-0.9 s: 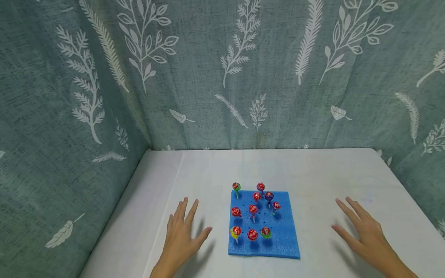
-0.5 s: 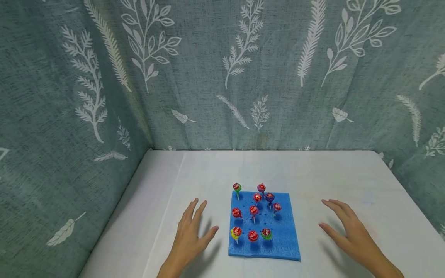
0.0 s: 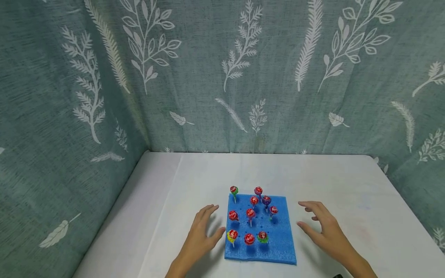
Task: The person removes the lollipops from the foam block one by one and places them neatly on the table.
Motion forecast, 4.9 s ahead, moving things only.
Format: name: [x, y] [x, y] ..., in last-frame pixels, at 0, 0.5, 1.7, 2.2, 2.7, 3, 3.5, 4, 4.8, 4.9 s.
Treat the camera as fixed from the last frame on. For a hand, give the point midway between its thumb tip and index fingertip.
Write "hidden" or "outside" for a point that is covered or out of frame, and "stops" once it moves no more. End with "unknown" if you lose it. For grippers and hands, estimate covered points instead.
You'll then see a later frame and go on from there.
small purple lollipop with green stick: [273, 212] [273, 212] [271, 210] [276, 205] [281, 200] [285, 197] [289, 191] [290, 188] [292, 183] [292, 183]
left hand: [216, 216] [226, 224] [223, 226] stops
right hand: [290, 212] [273, 212] [263, 210] [269, 204] [274, 199] [277, 195] [281, 190] [283, 186] [285, 180] [285, 180]

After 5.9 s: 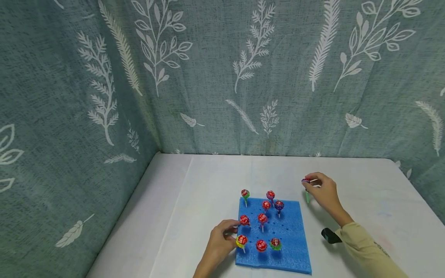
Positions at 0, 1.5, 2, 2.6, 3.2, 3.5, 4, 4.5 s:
right hand: [297, 180] [296, 184] [296, 183] [298, 182] [295, 183] [292, 186] [286, 190] [282, 195]

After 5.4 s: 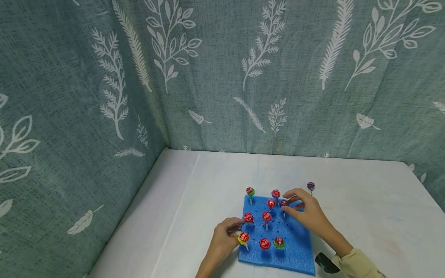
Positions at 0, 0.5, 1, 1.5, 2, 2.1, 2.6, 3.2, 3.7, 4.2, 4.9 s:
dark purple lollipop with white stick: [284, 205] [283, 206] [285, 206] [289, 203] [297, 199] [298, 198] [305, 196] [312, 193] [316, 191] [320, 189] [322, 187]
right hand: [276, 201] [273, 204] [277, 205] [281, 201] [288, 196] [290, 195] [296, 193] [302, 190] [306, 188] [310, 185] [312, 183]

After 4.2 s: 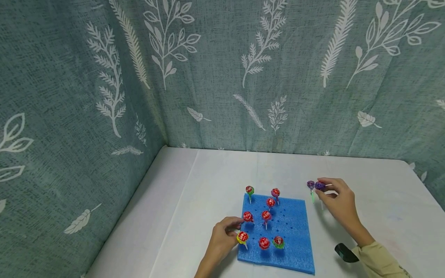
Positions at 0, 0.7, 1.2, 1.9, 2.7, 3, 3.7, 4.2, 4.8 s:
right hand: [310, 184] [312, 182] [314, 182] [314, 182] [314, 184] [314, 183] [312, 179] [306, 181] [296, 185]

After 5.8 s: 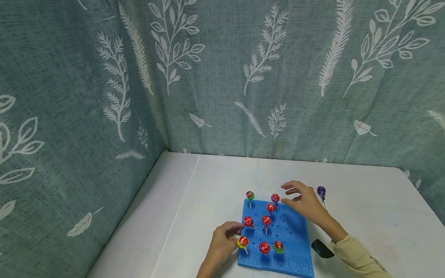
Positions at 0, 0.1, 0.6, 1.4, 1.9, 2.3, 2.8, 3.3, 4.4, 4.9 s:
pink lollipop with red top: [275, 199] [275, 199] [275, 199] [278, 201] [283, 197] [289, 193] [297, 191] [308, 190] [328, 190] [333, 190]
right hand: [275, 193] [273, 194] [268, 198] [272, 199] [276, 195] [281, 191] [290, 190] [300, 188] [319, 188] [325, 187]

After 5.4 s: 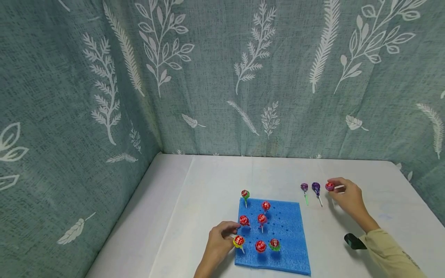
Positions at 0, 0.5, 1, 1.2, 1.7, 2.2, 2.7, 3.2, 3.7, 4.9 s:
right hand: [322, 186] [321, 188] [320, 187] [320, 186] [319, 182] [312, 181] [299, 191] [288, 205] [277, 222] [264, 246]

